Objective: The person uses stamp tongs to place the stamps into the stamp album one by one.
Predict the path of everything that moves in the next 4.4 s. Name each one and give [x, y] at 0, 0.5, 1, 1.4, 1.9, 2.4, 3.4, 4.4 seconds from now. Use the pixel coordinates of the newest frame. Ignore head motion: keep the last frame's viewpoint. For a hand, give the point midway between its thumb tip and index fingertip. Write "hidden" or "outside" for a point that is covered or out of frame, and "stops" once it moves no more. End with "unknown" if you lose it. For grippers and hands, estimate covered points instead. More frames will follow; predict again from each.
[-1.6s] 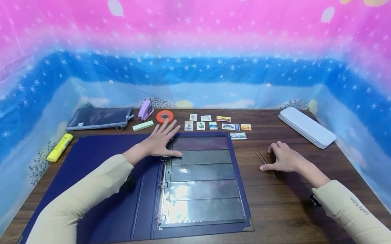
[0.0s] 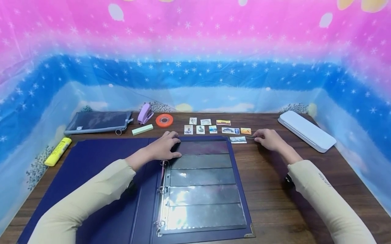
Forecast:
metal stamp tongs: [252, 138] [252, 138] [250, 138] [249, 138] [249, 138] [253, 135] [199, 130] [192, 139]
wide grey-blue landscape stamp: [238, 140] [238, 140] [238, 140] [239, 141] [239, 143] [242, 138] [192, 135] [185, 148]
right hand: [248, 137] [246, 136] [243, 137] [241, 136] [241, 138] [245, 134] [196, 129] [187, 140]

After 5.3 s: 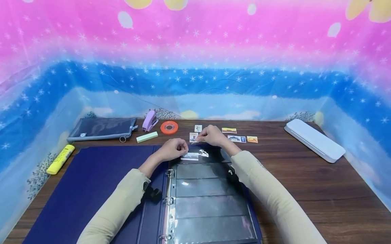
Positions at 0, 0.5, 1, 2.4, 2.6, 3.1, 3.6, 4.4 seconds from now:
metal stamp tongs: [195, 141] [203, 132] [201, 131] [203, 129] [208, 127] [215, 133] [216, 135] [211, 146]
portrait stamp with orange figure: [193, 137] [193, 137] [193, 137] [195, 136] [200, 135] [206, 143] [208, 145] [204, 156]
left hand: [184, 150] [186, 151] [191, 152] [191, 153] [193, 152] [197, 151] stops
right hand: [193, 139] [200, 129] [197, 130] [200, 128] [205, 125] [211, 134] [212, 134] [206, 144]

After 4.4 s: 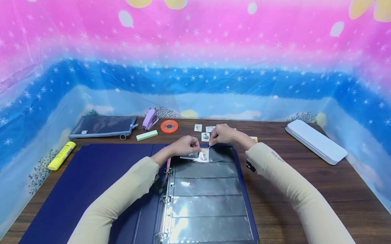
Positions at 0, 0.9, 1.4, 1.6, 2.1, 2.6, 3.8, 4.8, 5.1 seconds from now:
metal stamp tongs: [210, 146] [215, 133] [212, 131] [212, 132] [213, 134] [220, 126] [222, 144] [222, 142] [224, 132]
portrait stamp with green figure: [205, 137] [205, 137] [205, 137] [205, 137] [205, 140] [212, 132] [217, 153] [216, 156] [216, 156]
left hand: [196, 149] [196, 151] [196, 151] [196, 151] [196, 151] [199, 150] [206, 149] [208, 149] [209, 149]
right hand: [205, 143] [211, 131] [209, 129] [208, 130] [209, 132] [217, 124] [217, 141] [218, 139] [221, 130]

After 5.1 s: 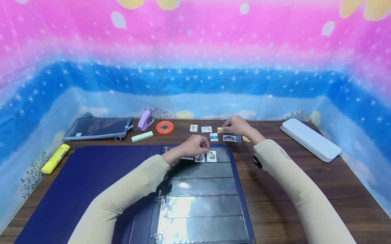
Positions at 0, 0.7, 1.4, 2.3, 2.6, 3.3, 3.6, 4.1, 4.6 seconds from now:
metal stamp tongs: [220, 132] [218, 132] [227, 126] [226, 134] [226, 136] [226, 142] [226, 144] stops
small blue and yellow stamp: [214, 137] [214, 137] [220, 133] [221, 143] [221, 146] [221, 150] [222, 151] [223, 154] [223, 155]
left hand: [205, 149] [212, 150] stops
right hand: [217, 130] [214, 130] [222, 125] [222, 134] [221, 136] [221, 140] stops

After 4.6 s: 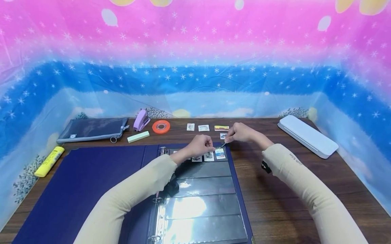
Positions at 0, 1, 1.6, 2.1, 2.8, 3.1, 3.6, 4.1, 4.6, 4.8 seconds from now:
metal stamp tongs: [224, 144] [255, 133] [252, 134] [254, 134] [252, 133] [250, 131] [251, 135] [252, 126] [207, 139] [199, 145]
small orange stamp: [244, 137] [244, 137] [244, 138] [245, 138] [244, 137] [244, 137] [243, 139] [242, 130] [199, 145] [191, 155]
left hand: [209, 148] [178, 163] [179, 168] [179, 169] [179, 169] [179, 169] [179, 167] [175, 161] stops
right hand: [221, 140] [249, 130] [247, 132] [249, 132] [247, 130] [245, 129] [245, 132] [246, 124] [203, 137] [195, 144]

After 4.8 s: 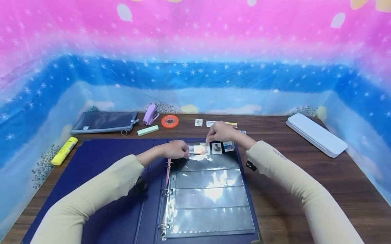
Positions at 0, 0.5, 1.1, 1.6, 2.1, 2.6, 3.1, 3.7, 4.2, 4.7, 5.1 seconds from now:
metal stamp tongs: [207, 141] [200, 151] [197, 155] [198, 155] [219, 128] [218, 118] [218, 119] [216, 126] [217, 127] [219, 137] [215, 146]
small orange stamp: [200, 150] [193, 160] [189, 164] stops
white stamp with grey picture: [211, 124] [211, 124] [211, 124] [211, 124] [211, 124] [211, 124] [211, 125] [208, 129] [209, 129] [211, 142] [208, 155]
left hand: [183, 154] [183, 155] [184, 155] [185, 156] [185, 156] [189, 158] [189, 159] [190, 159] [190, 158] [194, 157] [194, 157]
right hand: [203, 140] [195, 150] [193, 153] [196, 149] [217, 126] [215, 117] [214, 118] [212, 124] [214, 124] [216, 134] [211, 144]

